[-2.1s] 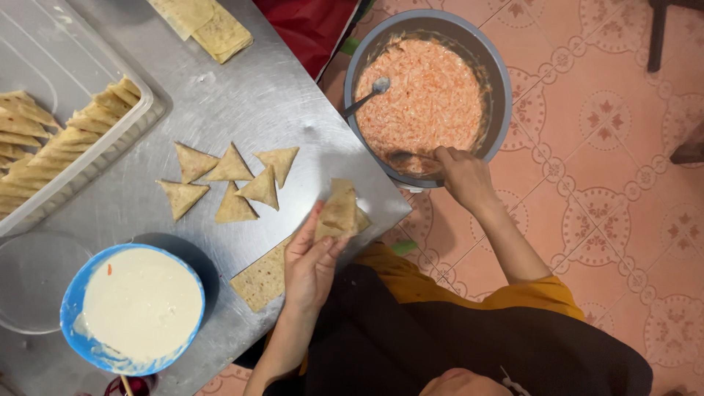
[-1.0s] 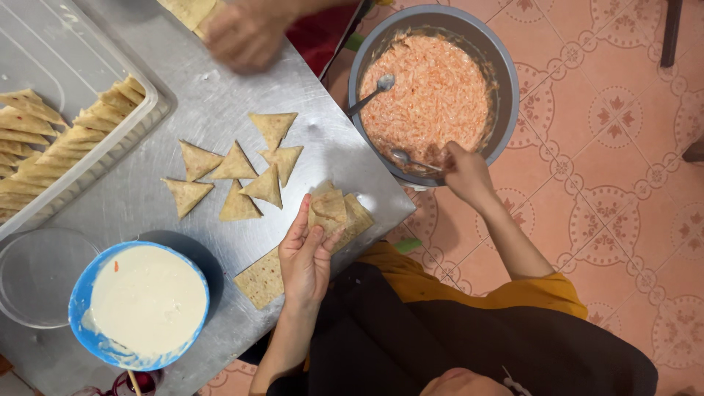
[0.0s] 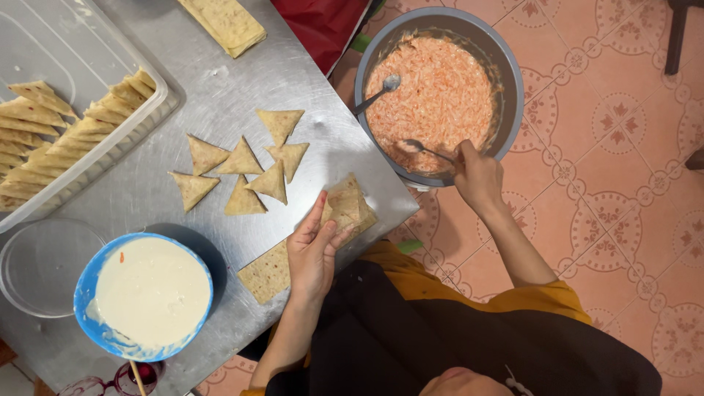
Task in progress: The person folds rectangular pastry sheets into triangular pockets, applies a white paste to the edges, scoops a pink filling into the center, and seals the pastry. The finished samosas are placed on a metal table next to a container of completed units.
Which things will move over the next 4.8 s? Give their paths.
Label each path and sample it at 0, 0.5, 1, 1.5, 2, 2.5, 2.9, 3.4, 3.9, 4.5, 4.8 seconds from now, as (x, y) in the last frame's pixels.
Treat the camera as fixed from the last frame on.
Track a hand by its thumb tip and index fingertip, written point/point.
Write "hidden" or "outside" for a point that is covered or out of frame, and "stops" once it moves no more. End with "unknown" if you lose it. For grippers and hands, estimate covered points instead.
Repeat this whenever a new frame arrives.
metal spoon: (431, 153) (422, 164) (438, 149) (424, 180) (458, 176) (445, 157) stops
samosa pastry wrapper: (342, 207) (344, 207) (356, 198) (381, 188) (381, 198) (361, 214) (327, 249) (246, 318) (182, 363) (200, 340) (226, 376)
left hand: (331, 223)/(324, 194) (332, 222)/(324, 194) (348, 209)/(343, 183) (364, 200)/(368, 171) (363, 209)/(369, 181) (345, 225)/(340, 196) (319, 262)/(315, 237) (250, 321)/(230, 297) (179, 380)/(163, 359) (197, 359)/(178, 343) (179, 377)/(170, 345)
right hand: (459, 161)/(461, 154) (451, 171)/(453, 163) (469, 158)/(472, 146) (467, 183)/(470, 196) (502, 190)/(509, 211) (403, 232)/(410, 184) (348, 278)/(313, 258) (255, 335)/(223, 333) (157, 326)/(129, 351) (229, 348)/(200, 319) (241, 357)/(225, 378)

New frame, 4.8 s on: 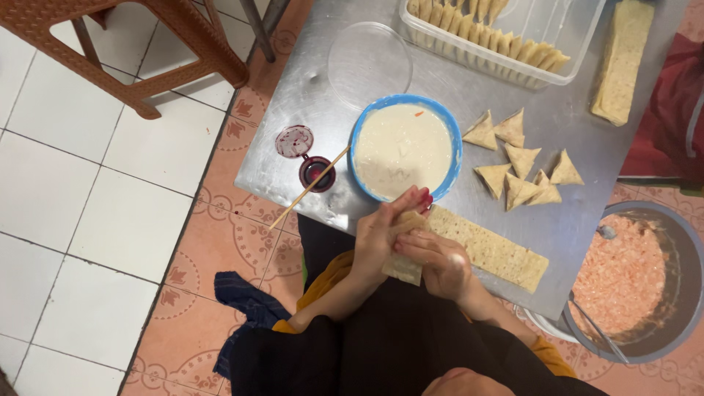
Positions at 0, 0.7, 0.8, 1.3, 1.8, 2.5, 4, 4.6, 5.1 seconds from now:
samosa pastry wrapper: (407, 244) (430, 242) (445, 231) (410, 211) (422, 237) (439, 223) (420, 223) (448, 229) (473, 156)
left hand: (397, 208)/(413, 188) (424, 229)/(409, 175) (416, 221)/(414, 190) (411, 217)/(430, 217) (414, 241)/(430, 226) (409, 238)/(433, 219) (423, 225)/(423, 184) (448, 238)/(444, 177) (438, 238)/(428, 221)
right hand: (421, 248)/(401, 244) (425, 243)/(454, 192) (436, 229)/(473, 192) (478, 234)/(462, 223) (455, 203)/(473, 199) (445, 239)/(495, 199) (438, 225)/(464, 211) (462, 235)/(471, 198) (499, 183)/(520, 173)

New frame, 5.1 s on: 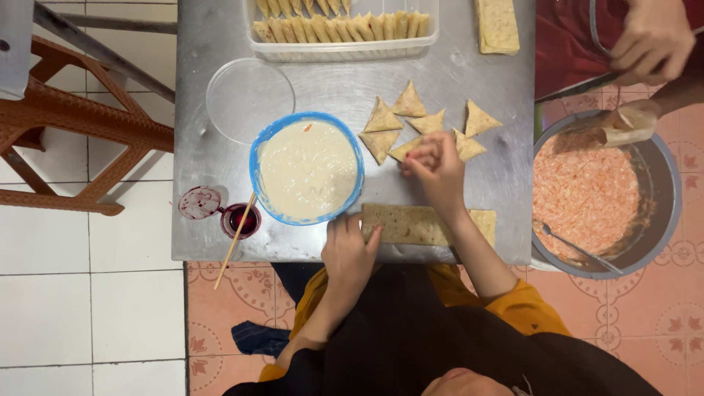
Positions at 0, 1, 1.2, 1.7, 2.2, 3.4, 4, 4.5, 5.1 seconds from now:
metal spoon: (579, 249) (579, 249) (579, 249) (579, 249) (579, 249) (579, 249) (579, 249) (560, 240) (553, 245)
samosa pastry wrapper: (427, 225) (443, 211) (465, 216) (508, 257) (527, 224) (636, 187) (641, 232) (629, 211) (639, 199)
left hand: (378, 230)/(362, 218) (382, 219)/(373, 205) (375, 221)/(380, 213) (476, 281)/(485, 267) (445, 239)/(457, 224) (486, 199)/(514, 198) (492, 259)/(520, 239) (484, 236)/(495, 215) (478, 221)/(488, 200)
right hand: (410, 155)/(422, 139) (391, 220)/(403, 200) (476, 224)/(486, 213) (501, 259)/(518, 238) (500, 224)/(523, 189) (542, 254)/(572, 213) (539, 249)/(579, 219) (573, 248)/(587, 242) (571, 267)/(572, 252)

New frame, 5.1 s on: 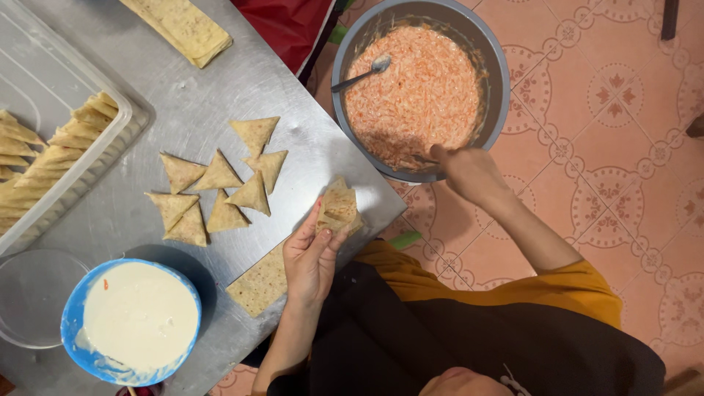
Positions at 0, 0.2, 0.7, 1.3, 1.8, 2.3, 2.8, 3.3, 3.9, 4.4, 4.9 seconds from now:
metal spoon: (426, 158) (419, 157) (430, 162) (417, 179) (434, 152) stops
samosa pastry wrapper: (338, 208) (336, 208) (352, 198) (374, 198) (347, 223) (280, 280) (224, 332) (212, 354) (195, 374) (207, 341) (207, 387)
left hand: (327, 230)/(323, 200) (326, 229)/(321, 198) (340, 217)/(336, 188) (356, 204)/(362, 177) (329, 239)/(328, 213) (281, 284)/(274, 261) (240, 333)/(234, 314) (211, 370)/(195, 346) (202, 378)/(181, 361) (207, 369)/(184, 361) (208, 379)/(183, 358)
right hand: (448, 171)/(438, 158) (443, 165)/(432, 151) (449, 164)/(449, 151) (447, 182)/(447, 197) (394, 228)/(393, 190) (326, 308)/(292, 273) (266, 347)/(231, 308) (197, 324)/(147, 361) (186, 354)/(164, 391) (223, 348)/(216, 268) (249, 371)/(208, 395)

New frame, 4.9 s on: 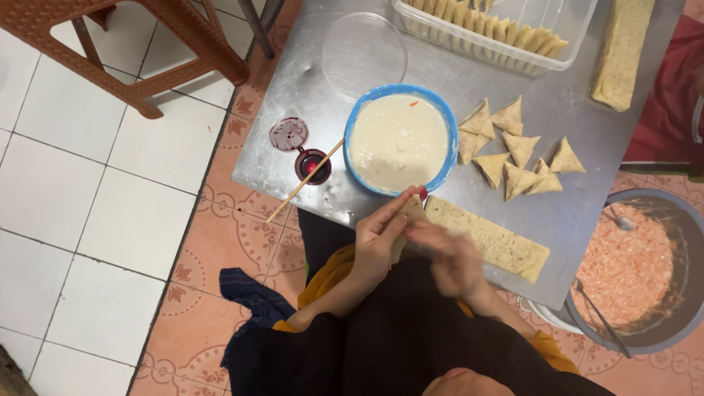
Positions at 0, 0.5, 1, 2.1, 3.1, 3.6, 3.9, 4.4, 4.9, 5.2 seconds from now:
samosa pastry wrapper: (408, 220) (423, 232) (410, 214) (432, 245) (422, 221) (424, 224) (436, 236) (435, 230) (499, 135) (499, 135)
left hand: (404, 217)/(410, 188) (408, 223)/(394, 172) (399, 198)/(417, 207) (442, 251)/(457, 240) (431, 233)/(424, 195) (424, 231)/(428, 209) (439, 242)/(445, 222) (436, 241)/(425, 182) (429, 243)/(423, 222) (434, 226)/(431, 220)
right hand: (438, 250)/(448, 231) (414, 238)/(441, 176) (425, 239)/(418, 227) (449, 248)/(440, 192) (446, 241)/(470, 201) (466, 243)/(444, 237) (462, 239)/(482, 211) (462, 225)/(474, 217) (526, 157)/(542, 145) (463, 233)/(477, 222)

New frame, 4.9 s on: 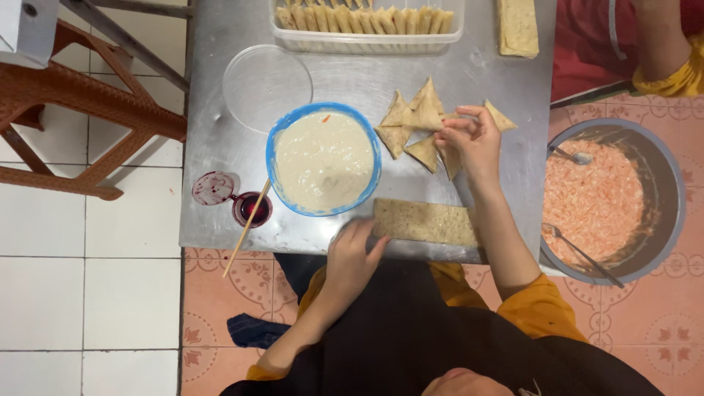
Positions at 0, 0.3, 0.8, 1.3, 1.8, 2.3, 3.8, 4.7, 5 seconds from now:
metal spoon: (583, 254) (583, 254) (583, 254) (583, 254) (583, 254) (583, 254) (583, 254) (576, 237) (572, 241)
samosa pastry wrapper: (431, 222) (431, 222) (442, 220) (536, 227) (497, 252) (491, 246) (483, 225) (481, 249) (475, 219)
left hand: (385, 239)/(373, 221) (388, 220)/(382, 216) (407, 225)/(398, 215) (380, 217)/(401, 202) (502, 264)/(520, 255) (474, 239)/(486, 227) (469, 203)/(489, 204) (464, 255)/(482, 231) (456, 222)/(466, 200)
right hand: (449, 128)/(459, 113) (418, 217)/(427, 202) (405, 228)/(420, 203) (604, 224)/(628, 220) (512, 251)/(531, 225) (538, 235)/(567, 197) (481, 257)/(478, 239) (591, 244)/(604, 228) (579, 253)/(587, 252)

